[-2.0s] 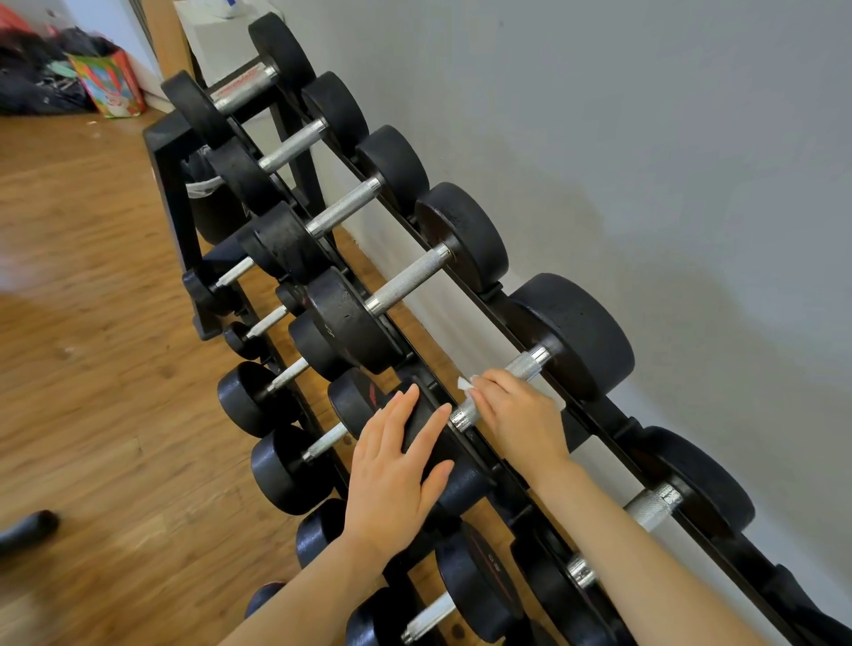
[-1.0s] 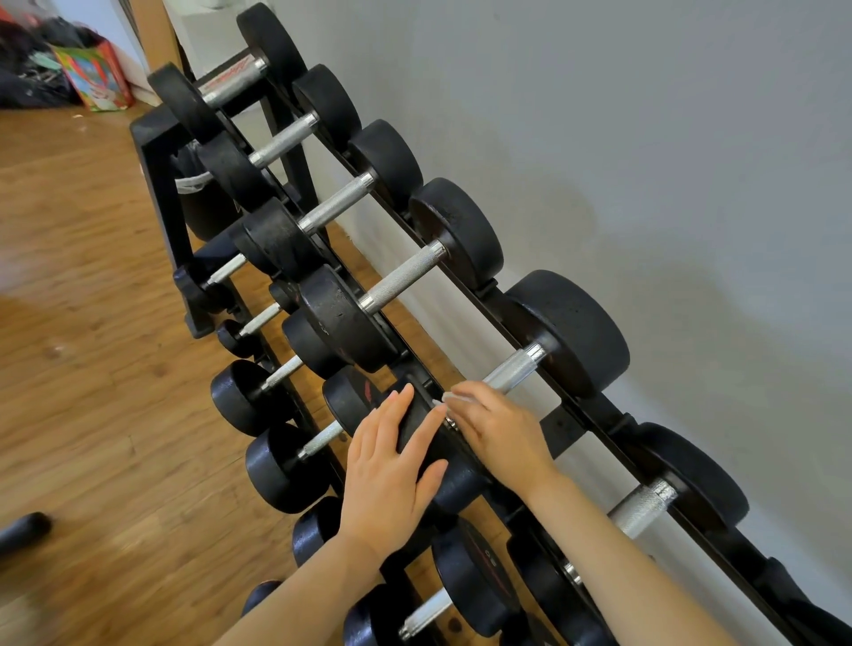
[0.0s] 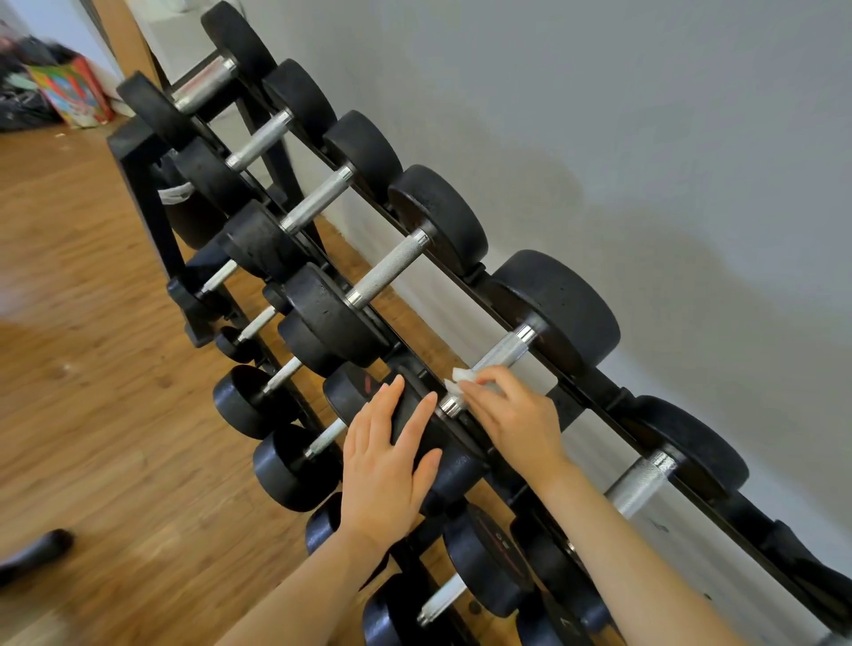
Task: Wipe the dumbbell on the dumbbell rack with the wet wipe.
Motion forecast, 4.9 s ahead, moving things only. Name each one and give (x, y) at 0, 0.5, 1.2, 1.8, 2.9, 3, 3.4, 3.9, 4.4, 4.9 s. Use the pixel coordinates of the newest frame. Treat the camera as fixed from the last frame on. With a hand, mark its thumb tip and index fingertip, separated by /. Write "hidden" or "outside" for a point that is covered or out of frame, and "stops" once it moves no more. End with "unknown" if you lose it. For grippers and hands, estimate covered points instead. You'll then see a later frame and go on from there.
small white wet wipe: (458, 380) (448, 391) (459, 386) (456, 399) (455, 405) (463, 398) (457, 406) (564, 446) (638, 498) (659, 490)
left hand: (432, 447)/(424, 394) (430, 447)/(424, 395) (430, 446)/(424, 395) (429, 447)/(423, 395) (431, 445)/(422, 394) (430, 445)/(421, 394) (430, 438)/(419, 390) (463, 469)/(442, 410) (564, 560)/(540, 488) (605, 531)/(566, 472)
right hand: (466, 398)/(463, 383) (453, 410)/(450, 397) (467, 401)/(463, 387) (463, 412)/(460, 401) (457, 417)/(454, 406) (465, 409)/(464, 398) (460, 417)/(457, 408) (560, 464)/(562, 453) (640, 519)/(637, 505) (657, 507)/(655, 494)

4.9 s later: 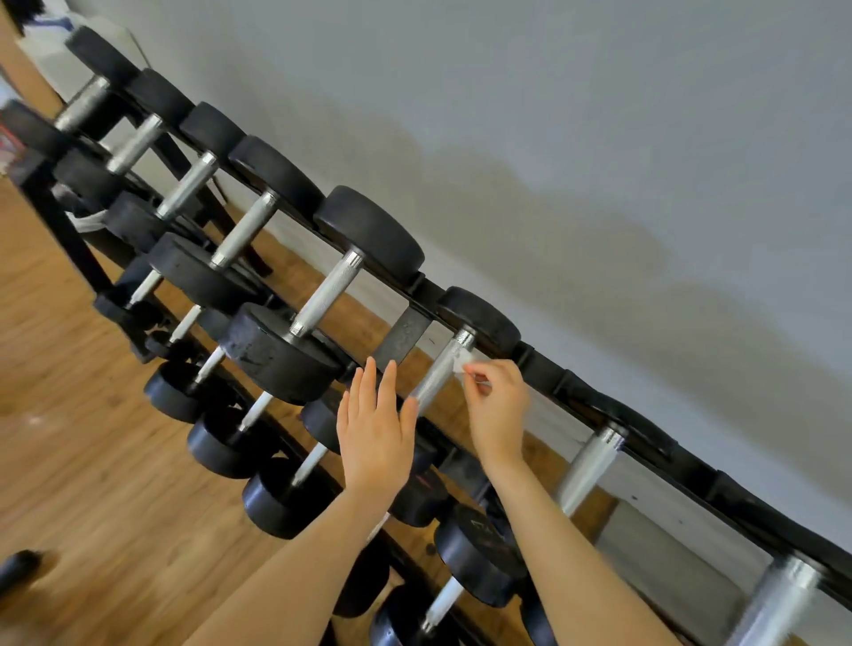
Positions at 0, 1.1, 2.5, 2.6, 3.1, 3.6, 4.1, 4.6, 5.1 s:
small white wet wipe: (463, 361) (461, 337) (439, 346) (440, 345) (441, 341) (436, 347) (436, 348) (433, 355) (426, 359)
left hand: (408, 393)/(386, 359) (403, 397)/(392, 373) (404, 401)/(396, 379) (403, 400)/(397, 378) (403, 402)/(398, 378) (403, 401)/(398, 379) (405, 403)/(402, 385) stops
right hand: (463, 374)/(462, 365) (463, 351)/(464, 338) (445, 356)/(447, 343) (447, 355)/(447, 344) (447, 363)/(450, 341) (436, 355)/(443, 344) (430, 356)/(440, 343) (443, 365)/(440, 349) (431, 374)/(432, 357)

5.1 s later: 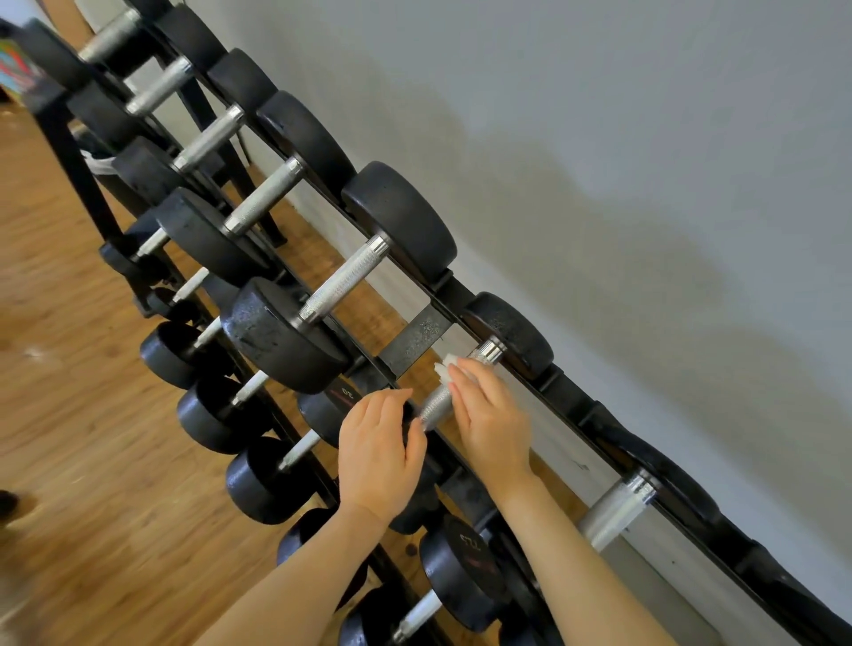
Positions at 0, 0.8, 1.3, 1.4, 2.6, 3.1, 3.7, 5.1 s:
small white wet wipe: (445, 368) (456, 360) (434, 379) (444, 372) (450, 378) (460, 372) (456, 385) (436, 384)
left hand: (417, 417)/(411, 395) (407, 457)/(393, 409) (408, 455)/(393, 408) (408, 455)/(393, 408) (406, 458)/(392, 410) (407, 456)/(394, 409) (405, 457)/(395, 410) (404, 466)/(387, 410)
right hand: (449, 386)/(451, 366) (455, 375)/(462, 363) (431, 396)/(440, 384) (444, 386)/(449, 375) (450, 395)/(454, 385) (458, 396)/(460, 375) (454, 407)/(457, 385) (439, 407)/(441, 389)

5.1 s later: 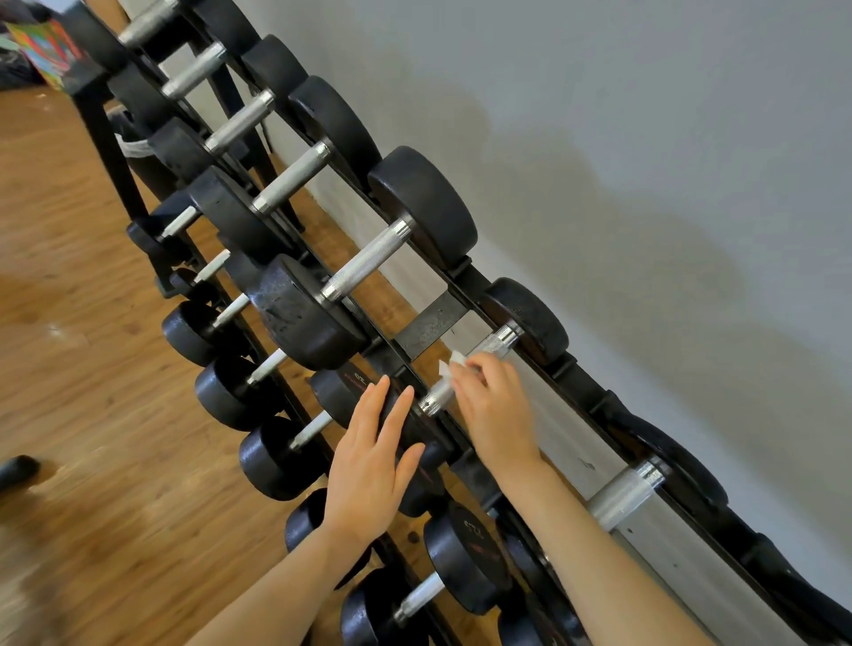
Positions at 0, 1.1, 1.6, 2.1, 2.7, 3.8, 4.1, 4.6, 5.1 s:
small white wet wipe: (451, 365) (426, 386) (419, 393) (424, 387) (421, 394) (444, 390) (455, 382) (455, 387) (443, 392)
right hand: (454, 387)/(456, 370) (440, 404)/(435, 378) (438, 420)/(427, 386) (433, 404)/(428, 377) (430, 413)/(425, 390) (441, 401)/(444, 387) (459, 395)/(455, 377) (456, 399)/(455, 378) (447, 404)/(445, 388)

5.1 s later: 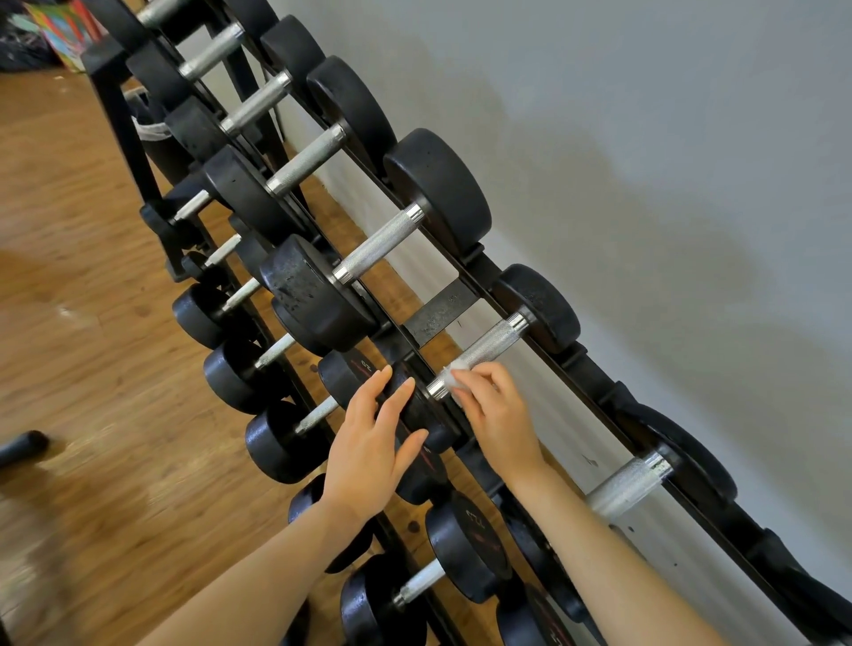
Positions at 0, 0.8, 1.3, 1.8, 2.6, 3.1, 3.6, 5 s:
small white wet wipe: (451, 377) (445, 366) (513, 425) (602, 502) (624, 472) (634, 477) (653, 474) (610, 475)
left hand: (424, 430)/(406, 381) (422, 429)/(404, 380) (424, 434)/(416, 384) (493, 533)/(493, 481) (573, 520)/(555, 483) (579, 537)/(549, 490) (574, 562)/(533, 496) (575, 564)/(540, 506)
right hand: (455, 388)/(453, 373) (446, 372)/(446, 356) unknown

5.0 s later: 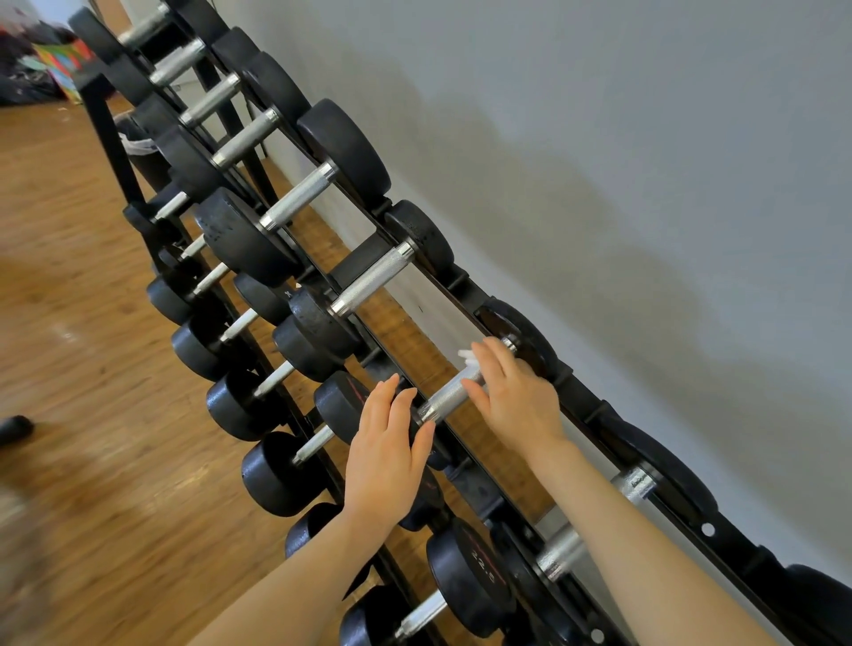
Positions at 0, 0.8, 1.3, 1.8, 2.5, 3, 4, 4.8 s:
small white wet wipe: (469, 358) (467, 361) (485, 353) (493, 349) (491, 356) (500, 350) (489, 349) (477, 357)
right hand: (464, 379)/(477, 348) (470, 386)/(475, 354) (485, 367)/(489, 352) (495, 367)/(496, 356) (486, 374)/(493, 360) (492, 369)/(498, 354) (490, 368)/(493, 354) (476, 376)/(481, 362)

